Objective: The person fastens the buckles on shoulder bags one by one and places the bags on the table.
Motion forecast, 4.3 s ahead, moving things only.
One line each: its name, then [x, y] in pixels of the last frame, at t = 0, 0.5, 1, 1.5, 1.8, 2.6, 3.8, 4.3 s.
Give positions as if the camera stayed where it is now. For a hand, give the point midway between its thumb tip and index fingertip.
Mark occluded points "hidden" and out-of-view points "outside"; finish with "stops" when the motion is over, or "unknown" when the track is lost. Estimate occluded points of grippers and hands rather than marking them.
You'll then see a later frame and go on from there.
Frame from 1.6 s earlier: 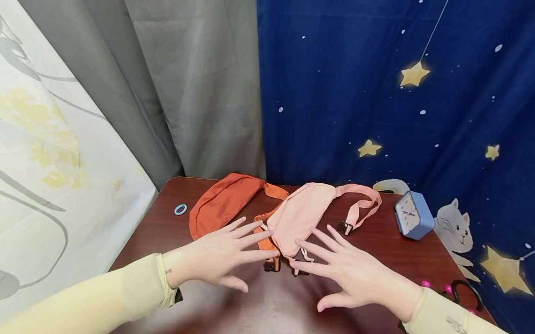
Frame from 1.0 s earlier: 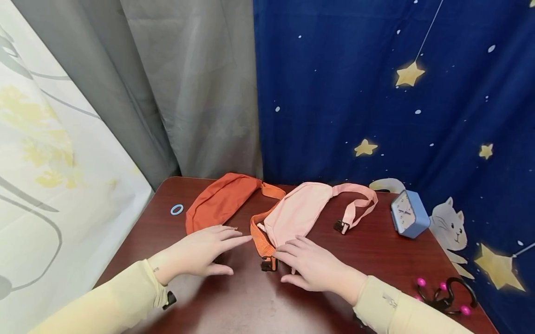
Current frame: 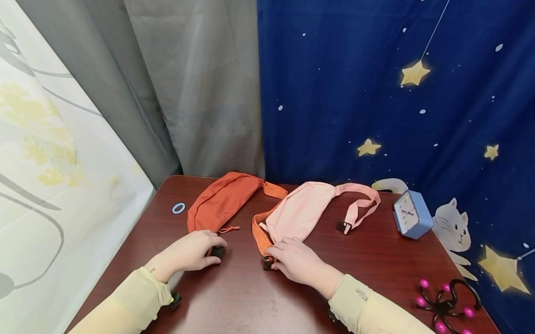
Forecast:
right hand: [264, 263] [259, 263] [247, 259] [237, 256] [233, 252] [228, 251] [226, 259] [225, 259]

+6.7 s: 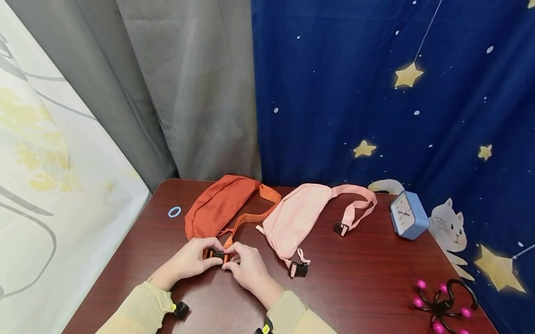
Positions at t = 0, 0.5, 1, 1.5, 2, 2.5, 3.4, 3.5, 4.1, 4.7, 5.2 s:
left hand: [219, 259] [221, 258] [240, 256] [274, 268] [302, 273] [312, 269] [307, 270] stops
right hand: [217, 260] [222, 256] [276, 234] [321, 225] [341, 223] [345, 229] [336, 234] [335, 235] [332, 243] [323, 256] [314, 264]

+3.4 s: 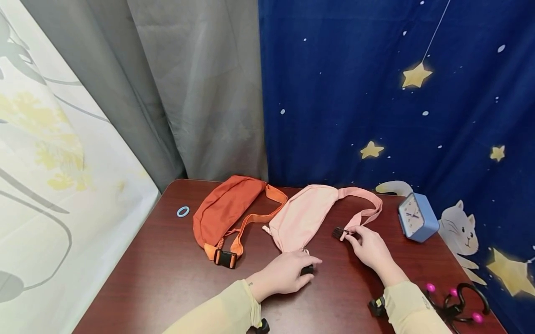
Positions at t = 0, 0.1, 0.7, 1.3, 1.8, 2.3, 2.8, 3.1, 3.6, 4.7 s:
right hand: [343, 235] [342, 236] [338, 244] [329, 257] [320, 265] [318, 268] [316, 271] stops

